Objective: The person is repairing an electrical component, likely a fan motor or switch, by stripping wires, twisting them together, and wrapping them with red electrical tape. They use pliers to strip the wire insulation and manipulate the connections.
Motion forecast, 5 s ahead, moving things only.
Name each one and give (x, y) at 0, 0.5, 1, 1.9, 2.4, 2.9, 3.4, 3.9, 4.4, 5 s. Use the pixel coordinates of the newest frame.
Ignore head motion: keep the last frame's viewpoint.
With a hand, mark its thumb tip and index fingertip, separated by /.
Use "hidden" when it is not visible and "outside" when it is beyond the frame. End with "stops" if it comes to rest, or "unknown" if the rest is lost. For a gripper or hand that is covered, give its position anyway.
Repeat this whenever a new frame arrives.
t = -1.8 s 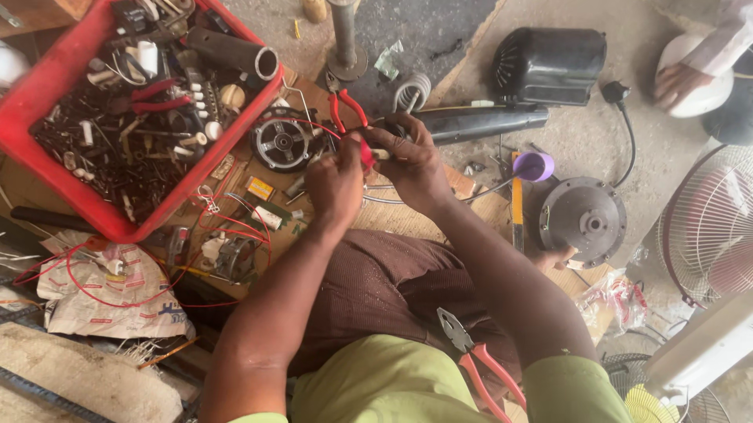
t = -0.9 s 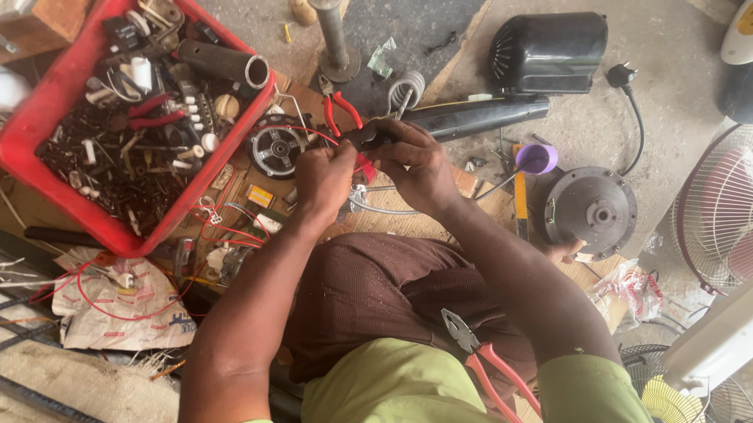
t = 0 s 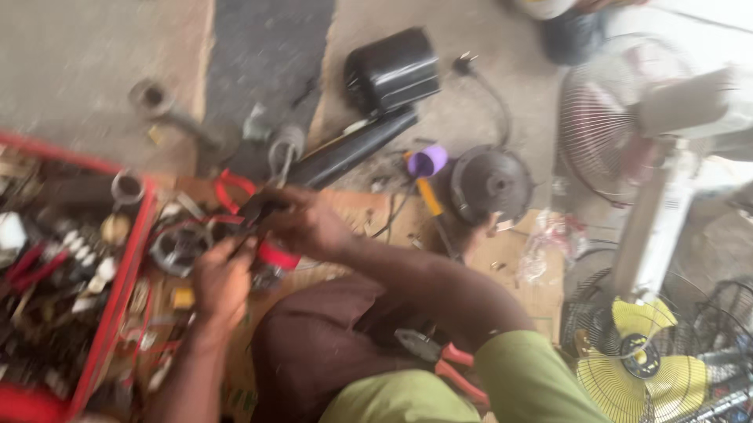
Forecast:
red electrical tape roll: (277, 255) (259, 236) (244, 227) (290, 268) (287, 237) (273, 244) (264, 254) (277, 259) (273, 249) (262, 257)
immersion heater coil with black handle and cord: (273, 192) (279, 176) (276, 180) (274, 194) (275, 189) (272, 196) (272, 194) (271, 190) (274, 189) (277, 188)
left hand: (251, 238)/(261, 233) (264, 235)/(268, 229) (258, 247)/(243, 249) (282, 243)/(281, 248) (281, 241)/(285, 237) (264, 243)/(270, 233) (270, 254)/(275, 247) (279, 251)/(265, 251) (268, 259)/(270, 245) (272, 258)/(276, 253)
right hand: (271, 233)/(260, 226) (282, 218)/(273, 213) (282, 225)/(271, 220) (279, 241)/(268, 244) (295, 236)/(281, 237) (287, 249)/(272, 247) (282, 248)/(271, 241) (278, 248)/(264, 241) (282, 240)/(268, 234) (284, 241)/(269, 234)

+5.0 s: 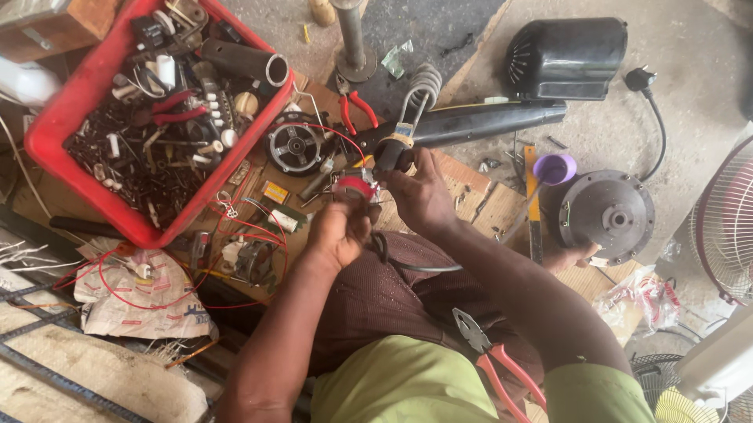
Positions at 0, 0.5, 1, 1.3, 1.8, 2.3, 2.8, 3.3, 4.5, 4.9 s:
red electrical tape roll: (354, 189) (365, 183) (378, 180) (365, 176) (359, 187) (358, 221) (370, 203) (350, 203) (379, 217) (384, 220)
left hand: (362, 194)/(368, 192) (373, 183)/(371, 171) (370, 191)/(372, 170) (370, 182)/(369, 174) (356, 199)/(351, 187) (357, 204)/(361, 210) (358, 199)/(366, 187) (353, 205)/(356, 201) (364, 197)/(363, 205) (374, 198)/(375, 209)
right hand: (387, 184)/(378, 172) (385, 181)/(375, 167) (394, 175)/(384, 161) (391, 171)/(385, 157) (388, 179)/(378, 167) (382, 191)/(373, 181) (375, 184)/(373, 169) (379, 193)/(370, 181) (383, 192)/(380, 181) (394, 204)/(374, 203)

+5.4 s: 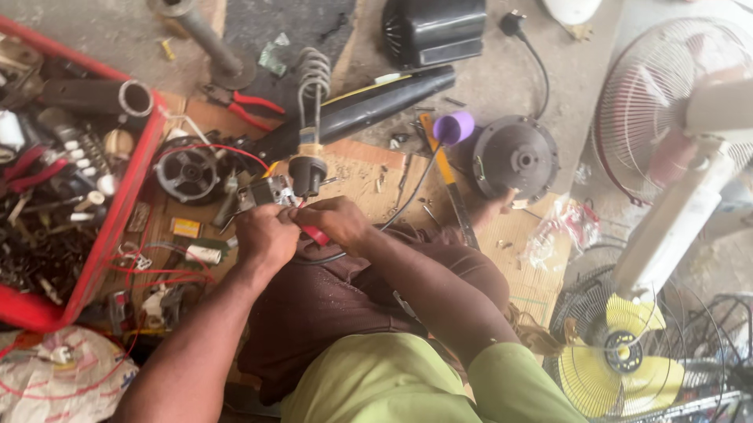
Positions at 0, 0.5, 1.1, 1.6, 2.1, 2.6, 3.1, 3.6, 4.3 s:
red electrical tape roll: (313, 231) (440, 241) (526, 271) hidden hidden hidden hidden hidden hidden
immersion heater coil with black handle and cord: (309, 139) (303, 133) (305, 136) (298, 132) (296, 133) (297, 133) (293, 135) stops
left hand: (291, 206)/(290, 213) (299, 200)/(302, 202) (309, 205)/(318, 206) (324, 215)/(307, 205) (293, 192)/(309, 200) (307, 200)/(309, 199) (301, 207)/(301, 202) (295, 218)/(293, 216) (294, 248)/(293, 239)
right hand: (295, 214)/(298, 222) (421, 242)/(417, 228) (530, 260)/(523, 264) (518, 262)/(516, 252) (411, 210)/(404, 189) (326, 216)/(324, 215) (344, 195)/(335, 186) (396, 191)/(395, 186) (370, 228)/(361, 224)

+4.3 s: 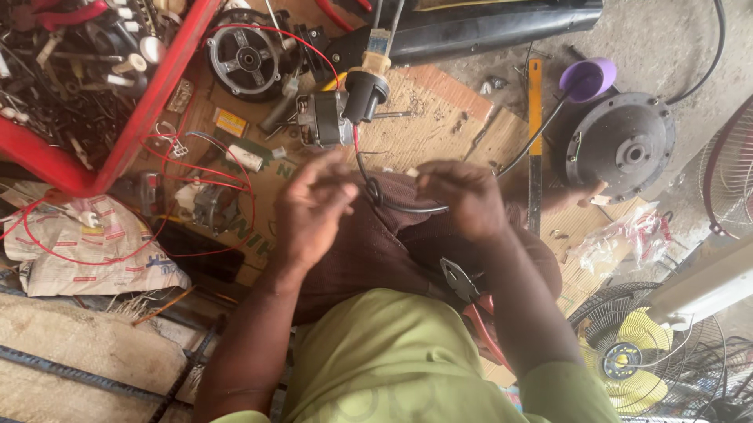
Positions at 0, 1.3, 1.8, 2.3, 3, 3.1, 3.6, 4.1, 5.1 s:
left hand: (346, 181)/(346, 170) (324, 133)/(320, 128) (363, 141)/(368, 129) (365, 139)/(371, 137) (381, 159)/(386, 153) (382, 163)/(387, 155) (382, 155)/(384, 148) (378, 142)/(384, 130) (379, 143)/(386, 137)
right hand: (428, 180)/(420, 172) (432, 148)/(442, 143) (389, 153)/(393, 138) (421, 123)/(415, 119) (367, 116)/(370, 124) (369, 118)/(373, 128) (396, 125)/(394, 120) (398, 135)/(394, 119) (395, 108)/(387, 115)

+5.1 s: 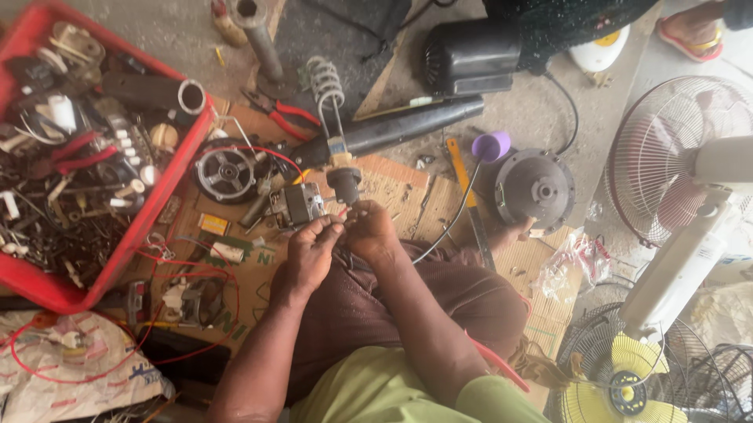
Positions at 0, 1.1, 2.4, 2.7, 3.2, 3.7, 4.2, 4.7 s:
red electrical tape roll: hidden hidden (520, 310) (520, 310) (520, 310) (520, 310) (571, 288) (546, 284)
immersion heater coil with black handle and cord: (338, 148) (336, 148) (326, 144) (323, 145) (301, 145) (301, 143) (326, 146) (332, 144)
left hand: (344, 221)/(348, 216) (345, 222)/(352, 219) (333, 219)/(334, 214) (325, 220)/(326, 215) (282, 221)/(283, 215) (279, 217)/(280, 212) (342, 250)/(324, 218) (325, 215)/(317, 210)
right hand: (352, 192)/(346, 198) (423, 183)/(421, 189) (470, 319)/(471, 317) (481, 329)/(481, 325) (532, 350)/(534, 345) (490, 319)/(494, 321) (566, 300)/(565, 297) (549, 296)/(550, 291)

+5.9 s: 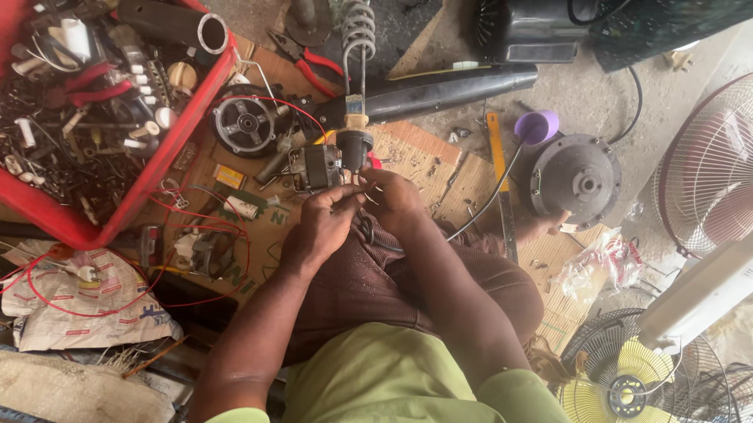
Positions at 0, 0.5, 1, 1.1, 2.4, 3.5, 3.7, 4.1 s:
red electrical tape roll: (372, 161) (372, 161) (400, 176) (399, 180) hidden hidden hidden hidden
immersion heater coil with black handle and cord: (354, 107) (367, 100) (366, 100) (368, 100) (378, 97) (383, 100) (383, 101) (383, 111)
left hand: (364, 194)/(368, 186) (356, 178)/(355, 165) (354, 172)/(348, 164) (354, 172)/(347, 163) (375, 163)/(379, 158) (378, 169)/(381, 165) (382, 167)/(386, 170) (391, 175)/(393, 170)
right hand: (366, 165)/(361, 163) (356, 167)/(354, 164) (373, 183)/(375, 173) (374, 181)/(379, 166) (369, 172)/(365, 164) (373, 177)/(371, 169) (384, 182)/(371, 167) (386, 188)/(380, 174)

